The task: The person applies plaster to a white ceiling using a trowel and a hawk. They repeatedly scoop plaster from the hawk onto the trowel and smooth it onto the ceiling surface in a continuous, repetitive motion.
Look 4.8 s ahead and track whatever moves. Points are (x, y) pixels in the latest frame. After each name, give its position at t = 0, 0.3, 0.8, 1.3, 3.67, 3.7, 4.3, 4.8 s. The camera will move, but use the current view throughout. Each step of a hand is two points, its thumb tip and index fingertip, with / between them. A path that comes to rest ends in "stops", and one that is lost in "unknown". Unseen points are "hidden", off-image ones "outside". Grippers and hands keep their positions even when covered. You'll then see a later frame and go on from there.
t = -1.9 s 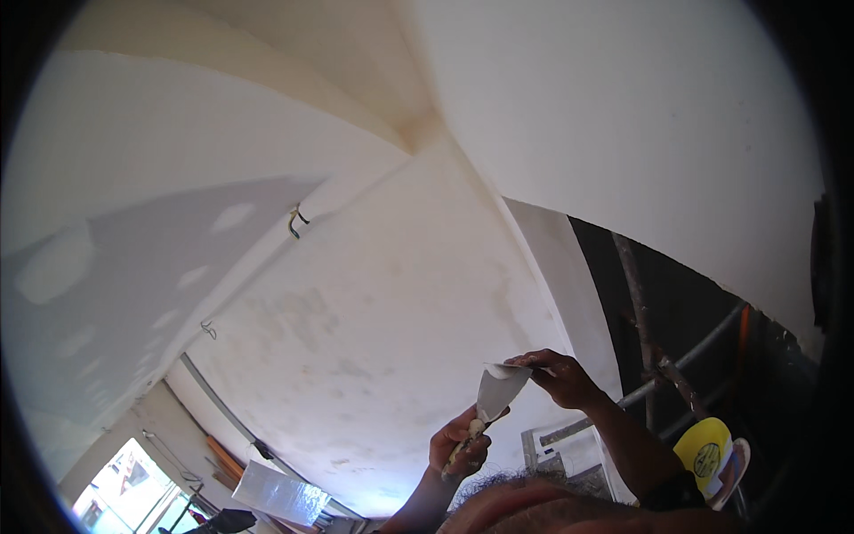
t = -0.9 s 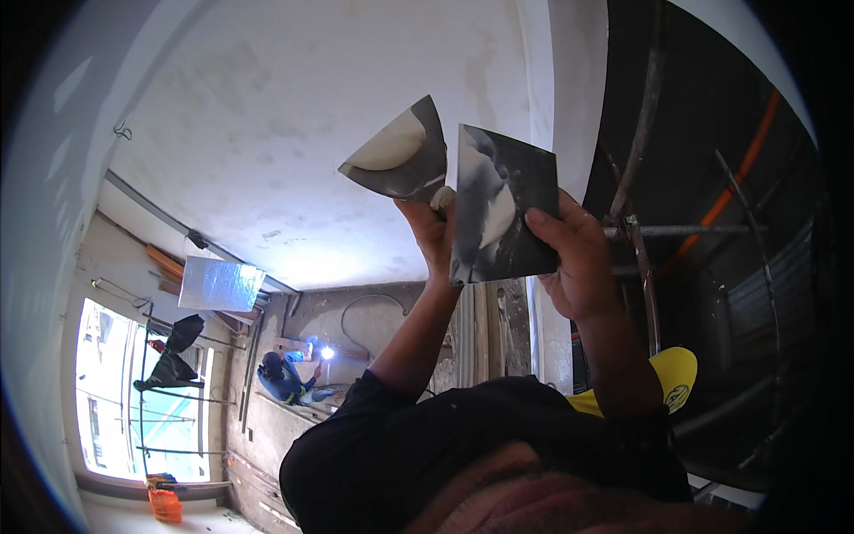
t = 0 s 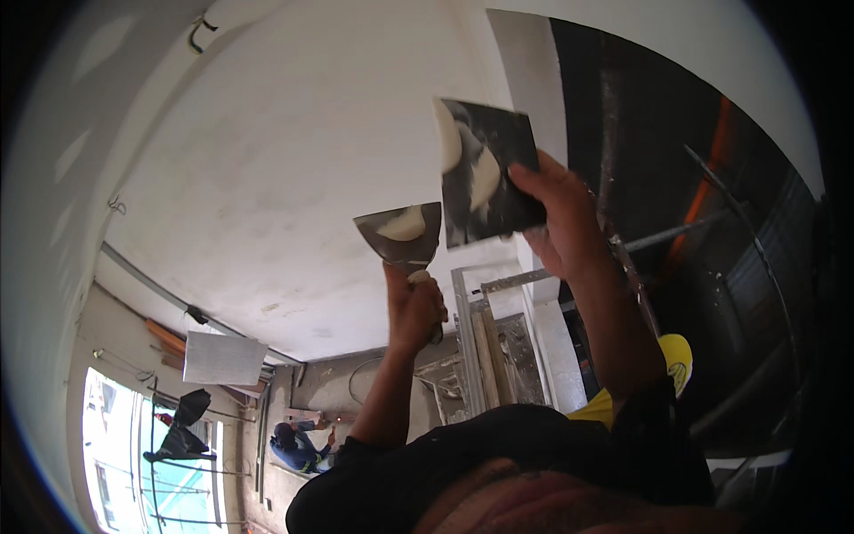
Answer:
putty knife with yellow and black handle: (410, 254) (427, 292) (453, 289) (414, 268) (422, 288) (421, 288) (419, 291) (426, 288)
dark rectangular steel plaster scraper: (488, 171) (504, 147) (470, 227) (527, 213) hidden hidden hidden hidden
left hand: (427, 286)/(406, 247) (408, 319)/(433, 269) (437, 317)/(451, 253) (443, 292)/(411, 264) (430, 305)/(420, 279) (431, 305)/(420, 280) (421, 308)/(428, 291) unknown
right hand: (518, 168)/(494, 154) (528, 166)/(515, 146) (497, 242)/(481, 220) (548, 218)/(537, 214) unknown

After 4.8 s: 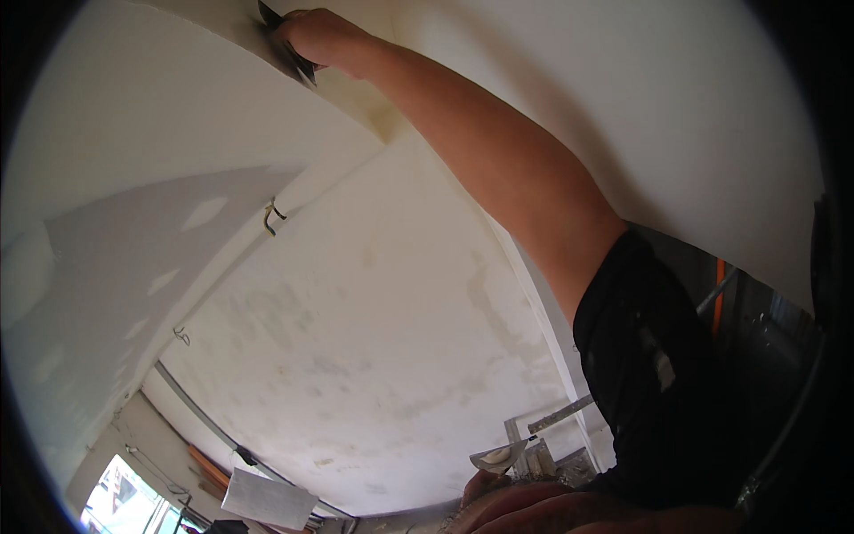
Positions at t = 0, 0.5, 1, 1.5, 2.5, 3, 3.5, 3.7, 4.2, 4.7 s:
putty knife with yellow and black handle: (491, 463) (498, 460) (505, 457) (501, 454) (509, 454) (521, 456) (515, 471) stops
dark rectangular steel plaster scraper: (287, 41) (252, 24) (216, 3) outside outside (317, 28) (322, 30) (305, 39) (281, 16) (244, 5)
right hand: (283, 37)/(275, 41) (240, 16)/(240, 20) outside/(205, 3) outside outside (337, 20)/(328, 24) (326, 23)/(321, 19) (313, 25)/(305, 26) (280, 3)/(271, 15) outside

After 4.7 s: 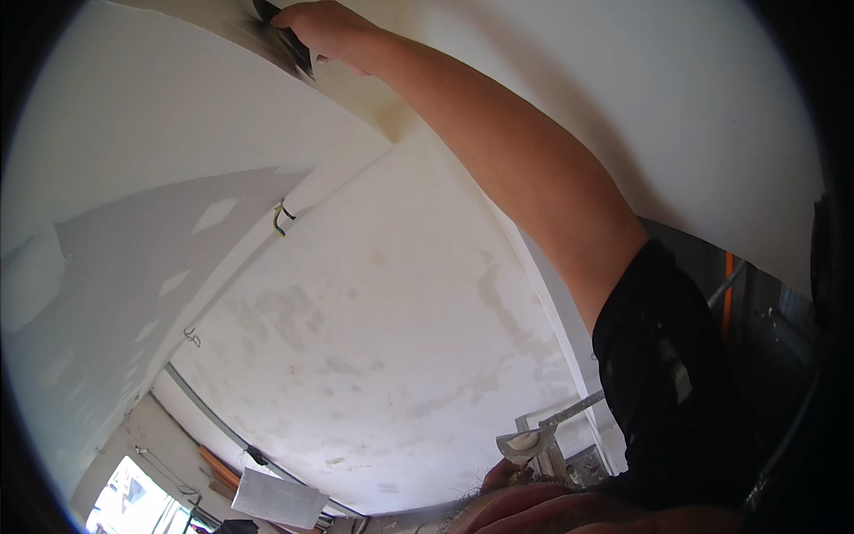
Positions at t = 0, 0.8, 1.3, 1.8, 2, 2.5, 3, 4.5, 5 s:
dark rectangular steel plaster scraper: (284, 36) (240, 19) (195, 7) outside outside outside outside outside outside
left hand: (514, 456)/(517, 462) (505, 450)/(509, 455) (500, 448)/(506, 453) (498, 450)/(504, 455) (498, 453)/(504, 457) (497, 456)/(504, 460) (505, 463)/(511, 466) (514, 468)/(520, 469) (512, 467)/(519, 468)
right hand: (283, 21)/(269, 25) (231, 2)/(225, 12) outside/(186, 4) outside/(160, 3) unknown

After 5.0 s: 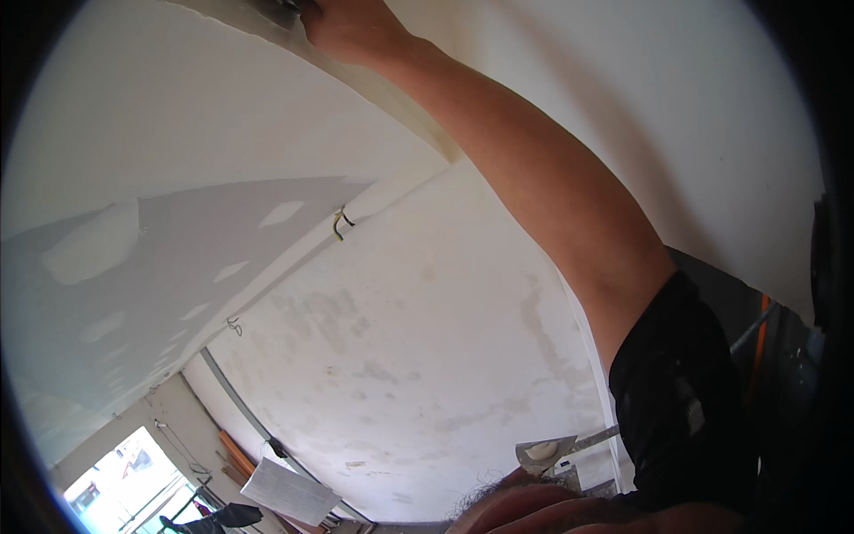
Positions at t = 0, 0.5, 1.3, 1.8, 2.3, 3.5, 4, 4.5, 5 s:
putty knife with yellow and black handle: (539, 461) (543, 459) (538, 430) (522, 418) (503, 395) (512, 398) (493, 432) (532, 428) (466, 424)
dark rectangular steel plaster scraper: (276, 11) outside (568, 346) (556, 361) (555, 401) (546, 390) (564, 329) (541, 389) (558, 325)
left hand: (530, 473)/(537, 475) (534, 472)/(541, 473) (517, 454)/(542, 409) (508, 442)/(515, 393) (500, 422)/(498, 380) (510, 416)/(511, 388) (487, 450)/(498, 424) (505, 459)/(542, 422) (452, 448)/(467, 407)
right hand: (309, 3)/outside (329, 17)/(296, 6) (571, 370)/(565, 362) (588, 363)/(577, 358) (571, 391)/(563, 396) (565, 385)/(555, 389) (576, 345)/(566, 334) (557, 392)/(546, 383) (572, 341)/(575, 326)

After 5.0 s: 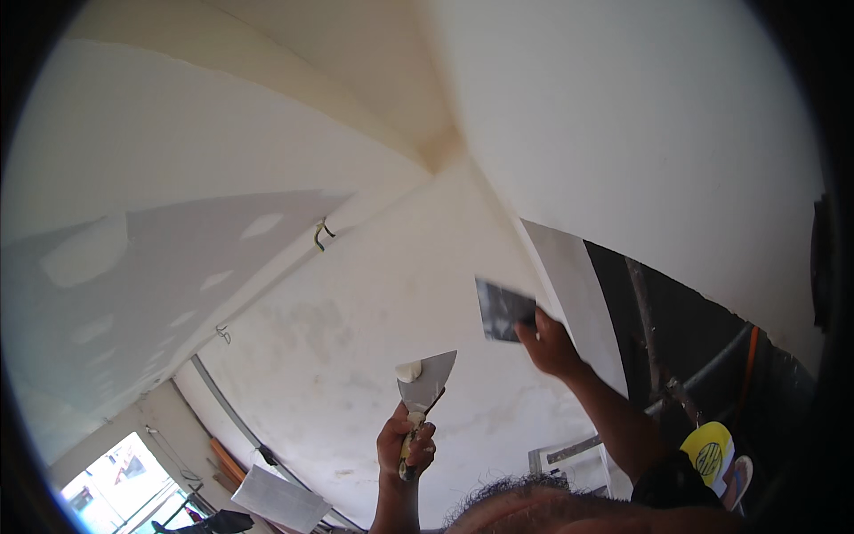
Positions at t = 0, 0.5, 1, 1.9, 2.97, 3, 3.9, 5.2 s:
putty knife with yellow and black handle: (419, 403) (417, 413) (414, 422) (418, 414) (415, 409) (414, 408) (419, 411) (421, 415)
dark rectangular steel plaster scraper: (506, 311) (391, 94) (376, 103) (299, 80) (168, 54) (164, 54) (227, 30) (239, 45)
left hand: (405, 425)/(420, 388) (405, 435)/(419, 401) (404, 443)/(416, 413) (403, 438)/(420, 407) (397, 430)/(422, 399) (398, 430)/(423, 399) (403, 428)/(431, 402) (404, 430)/(431, 403)
right hand: (520, 325)/(524, 313) (401, 88)/(400, 91) (379, 99)/(383, 103) (287, 65)/(297, 79) outside/(168, 14) outside/(167, 11) (238, 14)/(238, 1) (245, 23)/(243, 12)

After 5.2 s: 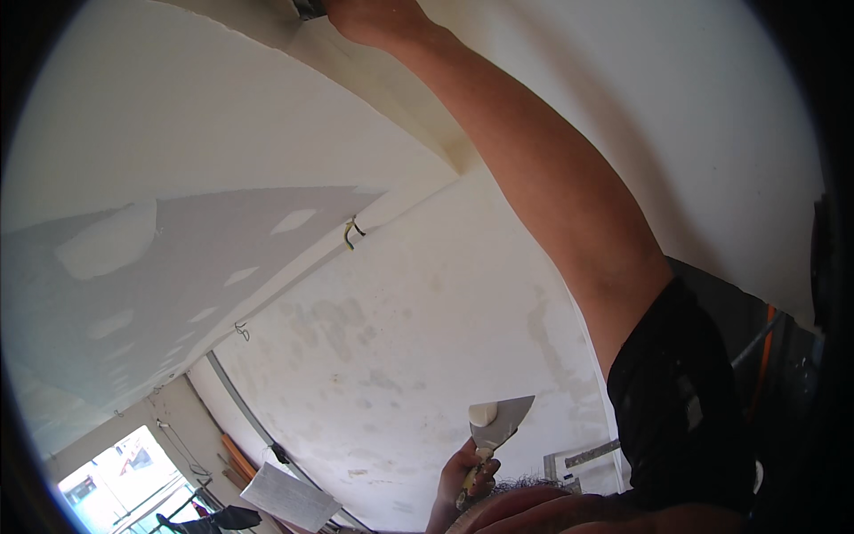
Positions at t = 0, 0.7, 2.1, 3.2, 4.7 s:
dark rectangular steel plaster scraper: (307, 8) (273, 10) (290, 8) (213, 34) hidden
right hand: outside (292, 13)/(280, 3) outside (277, 46)/(242, 40) (343, 23)/(336, 9)

